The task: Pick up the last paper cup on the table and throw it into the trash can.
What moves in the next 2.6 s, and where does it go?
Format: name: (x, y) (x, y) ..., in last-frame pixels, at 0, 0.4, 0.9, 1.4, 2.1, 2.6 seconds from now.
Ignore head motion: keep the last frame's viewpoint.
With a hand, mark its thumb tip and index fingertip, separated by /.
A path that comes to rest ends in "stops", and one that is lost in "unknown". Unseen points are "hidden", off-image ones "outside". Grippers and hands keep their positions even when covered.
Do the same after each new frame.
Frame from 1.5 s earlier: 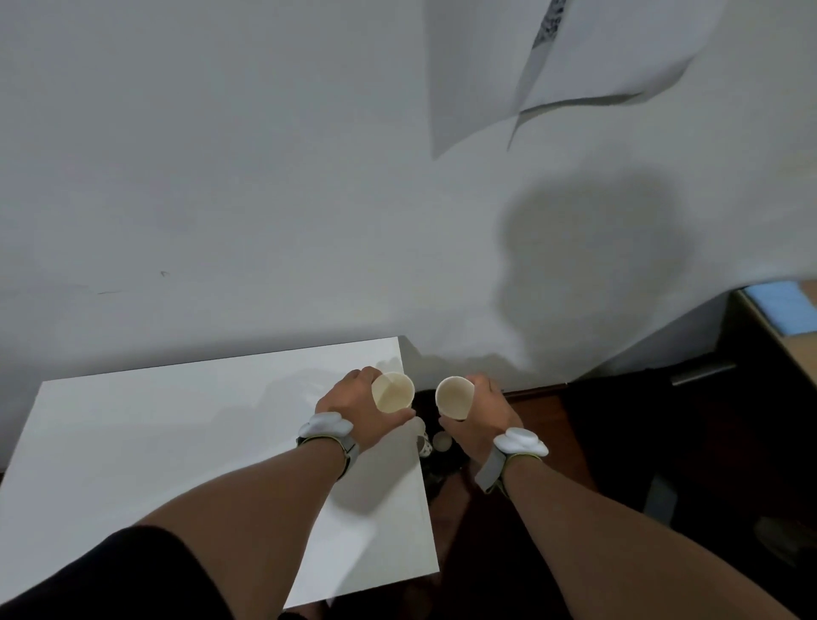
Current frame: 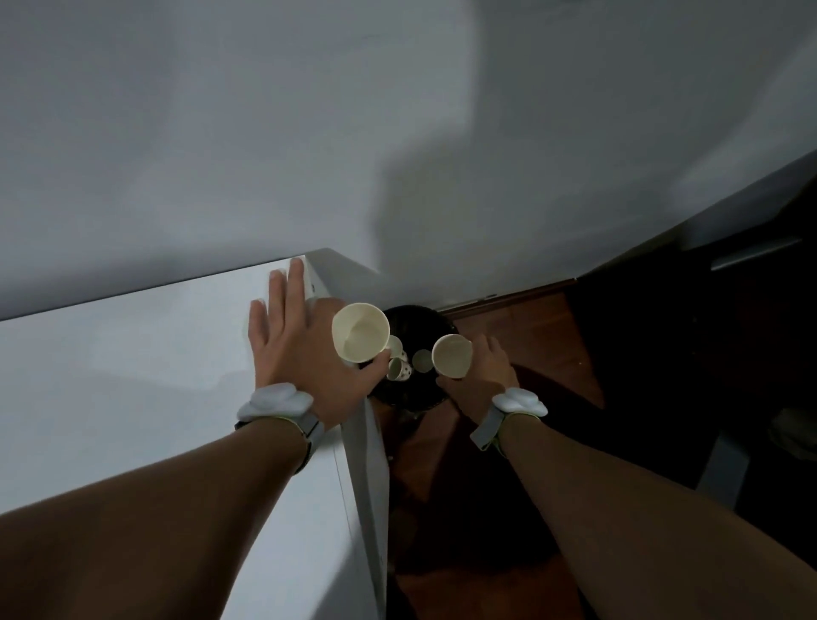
white paper cup: (452, 357) (443, 343) (416, 355) (416, 355) (416, 355) hidden
white paper cup: (361, 332) (359, 334) (360, 333) (359, 336) (424, 314) (414, 356)
left hand: (386, 351)/(345, 314) (385, 350)/(342, 314) (385, 350)/(342, 312) (386, 344)/(344, 309) (391, 349)/(329, 276) (389, 347)/(329, 277)
right hand: (438, 381)/(464, 343) (430, 362)/(454, 332) (430, 357)/(444, 330) (371, 295)/(377, 312) (442, 309)/(442, 307) (449, 345)/(451, 345)

